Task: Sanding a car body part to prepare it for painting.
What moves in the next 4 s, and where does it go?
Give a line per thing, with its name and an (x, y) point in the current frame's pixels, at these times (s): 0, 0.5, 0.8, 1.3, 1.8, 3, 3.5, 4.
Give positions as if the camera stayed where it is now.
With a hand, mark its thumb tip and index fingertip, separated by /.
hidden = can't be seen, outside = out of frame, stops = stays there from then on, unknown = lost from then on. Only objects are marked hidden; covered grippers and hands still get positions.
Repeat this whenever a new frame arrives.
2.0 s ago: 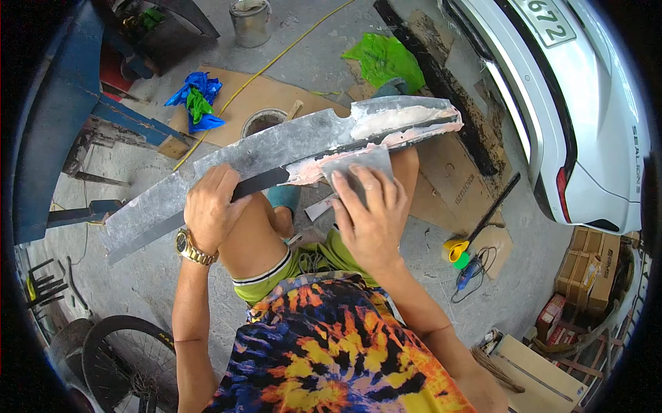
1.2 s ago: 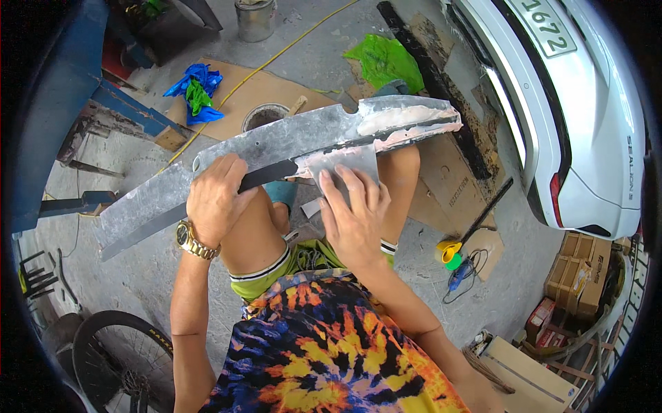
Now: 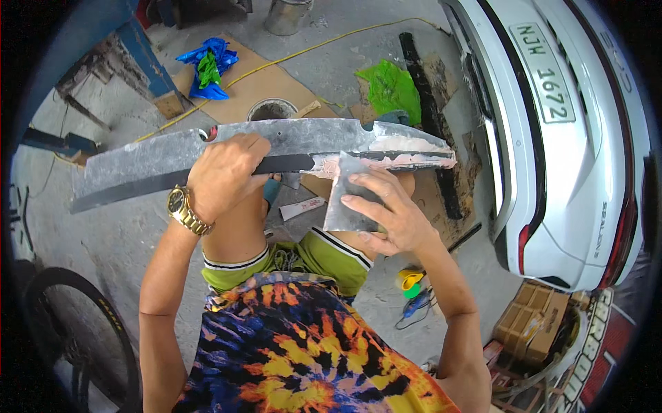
metal putty scraper with green grip: (357, 196) (377, 153) (393, 181) (360, 159) (391, 158) (443, 177) (397, 183) (396, 182)
left hand: (263, 177)/(257, 156) (261, 180)/(259, 154) (265, 177)/(259, 156) (265, 179)/(260, 156) (257, 179)/(255, 154) (245, 183)/(245, 159) stops
right hand: (361, 231)/(348, 198) (383, 188)/(367, 153) (410, 165)/(408, 156) (367, 148)/(377, 150) (406, 184)/(394, 163) (446, 206)/(445, 178) (392, 215)/(386, 184) (398, 209)/(387, 183)

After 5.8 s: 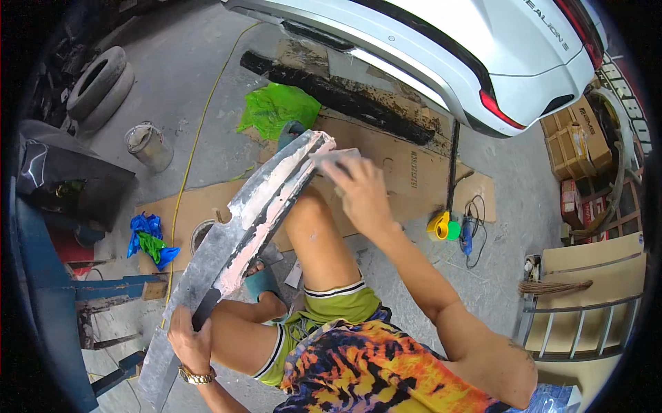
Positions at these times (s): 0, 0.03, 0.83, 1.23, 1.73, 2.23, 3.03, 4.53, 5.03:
long gray car body panel with pink filler: (218, 260) (218, 260) (218, 260) (217, 262) (210, 263) (122, 289) (196, 266) (160, 257) (210, 258)
metal putty scraper with green grip: (337, 165) (335, 173) (357, 153) (352, 164) (374, 160) (327, 164) (309, 173) (274, 219) (320, 203)
left hand: (204, 320)/(191, 318) (204, 320)/(191, 317) (204, 322)/(191, 321) (204, 322)/(191, 322) (198, 323)/(189, 325) (148, 332)/(144, 337) (186, 286)/(196, 298) (168, 283)/(169, 293) (214, 277)/(208, 286)
right hand: (351, 183)/(335, 160) (349, 189)/(331, 167) (361, 179)/(351, 149) (357, 184)/(344, 154) (375, 181)/(371, 155) (341, 170)/(331, 150) (323, 177)/(312, 164) (304, 194)/(271, 196) (349, 185)/(320, 183)

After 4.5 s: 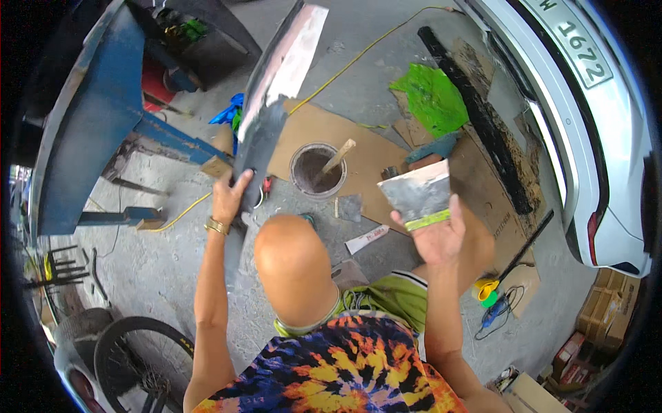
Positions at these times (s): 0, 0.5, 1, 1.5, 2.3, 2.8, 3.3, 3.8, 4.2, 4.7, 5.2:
long gray car body panel with pink filler: (258, 145) (300, 177) (302, 177) stops
metal putty scraper with green grip: (419, 195) (457, 209) (432, 195) (468, 182) (449, 207) (397, 247) (408, 241) (447, 238) (416, 221) (438, 236) (433, 219)
metal putty scraper with pale grip: (349, 208) (349, 208) (349, 208) (349, 208) (362, 209) (363, 223) (367, 245) (374, 235) (369, 211) (368, 209) (366, 203)
left hand: (250, 173)/(240, 182) (294, 197)/(278, 199) (290, 200)/(273, 203) (359, 228)/(355, 222) (367, 224)/(359, 210) (371, 237)/(368, 219) (366, 255)/(364, 235) (369, 243)/(367, 220) (373, 223)/(373, 217) (367, 210)/(369, 203) (366, 211)/(368, 205)
right hand: (460, 195)/(432, 175) (488, 213)/(470, 194) (465, 196)/(444, 181) (491, 189)/(476, 172) (457, 216)/(452, 203) (400, 268)/(398, 257) (412, 256)/(412, 245) (453, 239)/(453, 221) (431, 244)/(406, 232) (437, 248)/(441, 224) (440, 246)/(422, 223)

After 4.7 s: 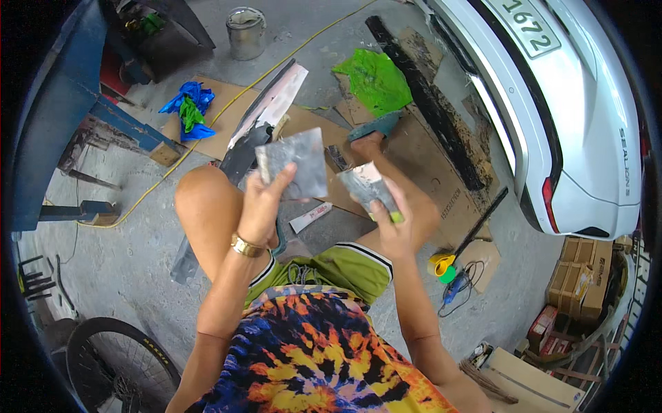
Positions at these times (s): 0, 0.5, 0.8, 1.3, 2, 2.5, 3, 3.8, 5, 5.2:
metal putty scraper with green grip: (369, 191) (363, 176) (345, 166) (343, 174) (296, 102) (287, 110) (284, 113) (298, 110) (299, 103) (299, 99)
metal putty scraper with pale grip: (294, 166) (291, 160) (290, 159) (154, 148) (264, 161) stops
left hand: (292, 165)/(295, 161) (290, 166)/(294, 163) (292, 165)/(293, 165) (146, 161)/(145, 151) (262, 167)/(266, 163) (270, 170)/(274, 169) stops
right hand: (369, 203)/(371, 179) (374, 204)/(350, 179) (359, 193)/(331, 174) (365, 162)/(343, 151) (302, 119)/(285, 110) (292, 131)/(275, 119) (286, 135)/(274, 121) (302, 131)/(287, 117) (304, 125)/(287, 112) (303, 120)/(288, 107)

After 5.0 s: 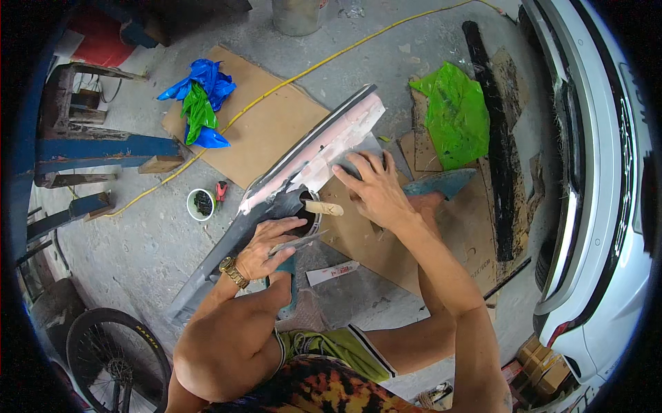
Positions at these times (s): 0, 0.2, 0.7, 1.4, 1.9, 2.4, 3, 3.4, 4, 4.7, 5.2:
metal putty scraper with green grip: (359, 156) (363, 154) (351, 169) (356, 181) (351, 180) (359, 164) (362, 171) (379, 152) (383, 162) (387, 190) (353, 279)
left hand: (293, 251)/(299, 243) (293, 251)/(299, 243) (293, 251)/(300, 243) (293, 252)/(300, 242) (292, 251)/(300, 242) (292, 249)/(300, 240) (290, 245)/(299, 233) (289, 245)/(296, 234) (289, 244)/(297, 224) (286, 243)/(293, 222) (287, 254)/(291, 225)
right hand: (357, 192)/(339, 168) (358, 190)/(342, 167) (350, 206)/(332, 182) (353, 215)/(336, 193) (351, 215)/(333, 195) (352, 195)/(339, 172) (357, 204)/(345, 181) (369, 182)/(359, 158) (374, 191)/(365, 171) (387, 209)/(378, 188) (337, 296)/(330, 299)

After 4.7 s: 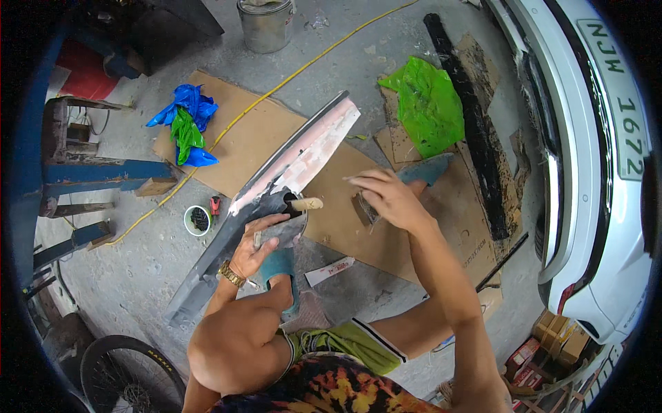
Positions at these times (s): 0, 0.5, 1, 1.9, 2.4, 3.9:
metal putty scraper with green grip: (364, 181) (337, 257) (376, 262) (355, 288) (353, 321) (293, 303)
metal putty scraper with pale grip: (281, 233) (279, 226) (288, 249) (228, 225) (268, 351) (339, 308)
left hand: (278, 242)/(282, 222) (274, 240)/(276, 216) (287, 261)/(289, 243) (208, 239)/(212, 225) (273, 366)/(249, 333) (297, 315)/(298, 293)
right hand: (367, 198)/(356, 179) (328, 279)/(316, 275) (393, 285)/(359, 272) (375, 287)/(366, 257) (367, 325)/(373, 300) (349, 325)/(356, 322)

